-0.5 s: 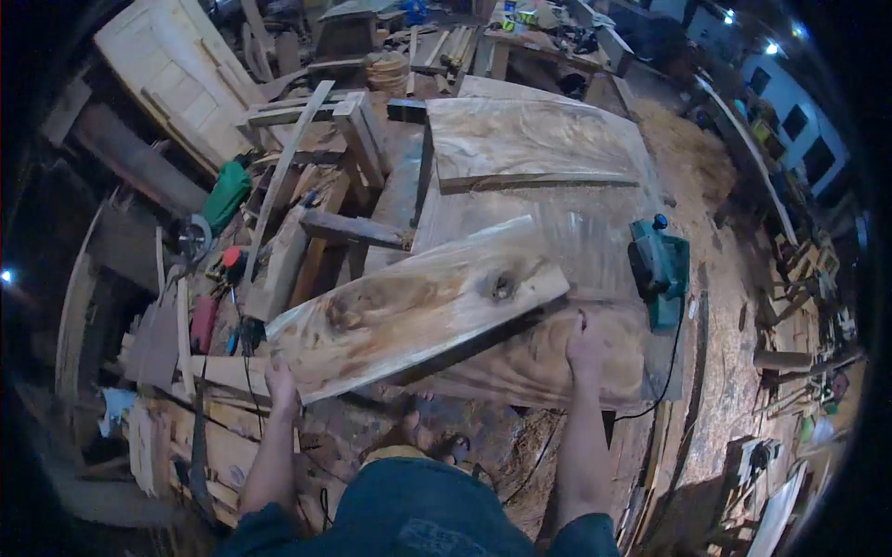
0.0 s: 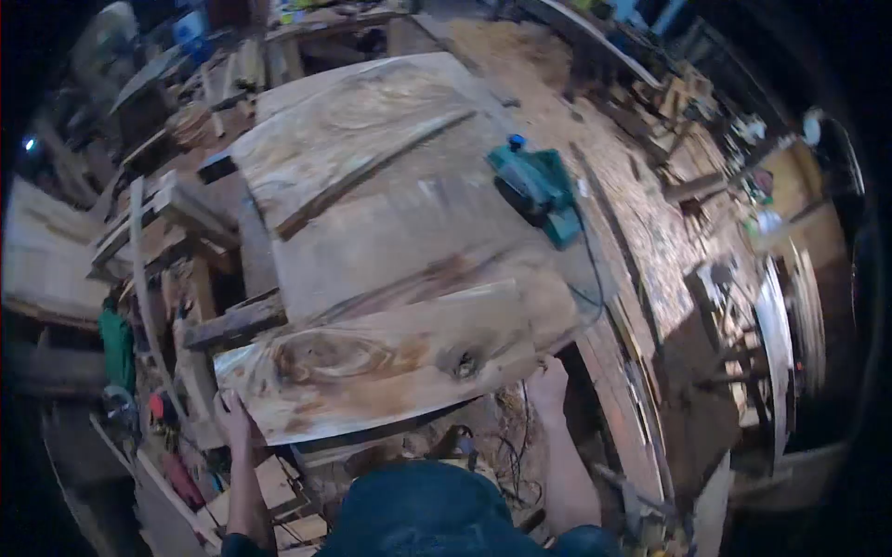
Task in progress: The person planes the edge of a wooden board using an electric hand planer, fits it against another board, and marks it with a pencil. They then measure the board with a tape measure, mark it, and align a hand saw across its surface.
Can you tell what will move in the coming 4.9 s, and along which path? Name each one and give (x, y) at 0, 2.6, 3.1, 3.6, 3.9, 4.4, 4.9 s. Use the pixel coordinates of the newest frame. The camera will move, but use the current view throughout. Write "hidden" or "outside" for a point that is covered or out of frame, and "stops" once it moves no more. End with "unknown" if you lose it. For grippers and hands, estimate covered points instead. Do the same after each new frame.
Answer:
wooden board with dark knot: (383, 365) hidden (396, 435) stops
dark metal carpenter's square: hidden hidden (721, 465) (357, 371) (315, 369) (370, 357) (382, 340)

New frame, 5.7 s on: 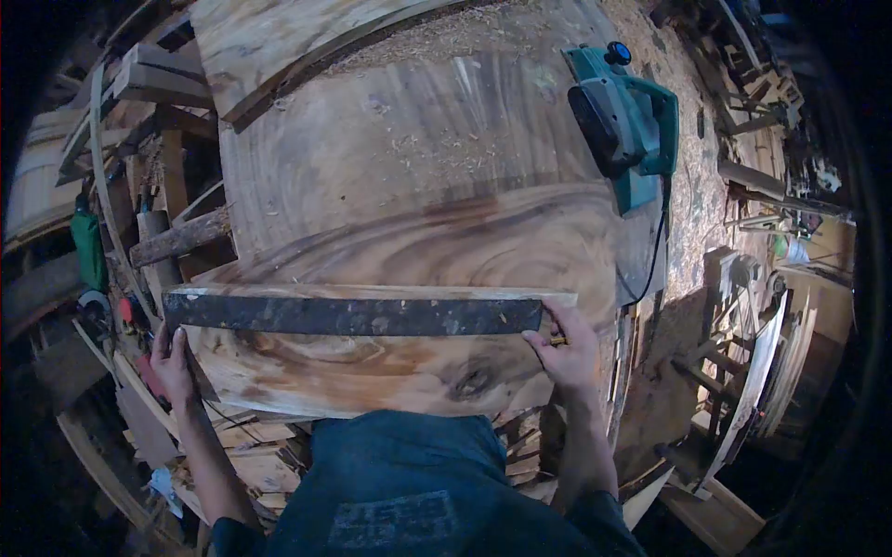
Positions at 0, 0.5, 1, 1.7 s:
dark metal carpenter's square: (354, 316) (317, 318) (299, 318) (296, 316)

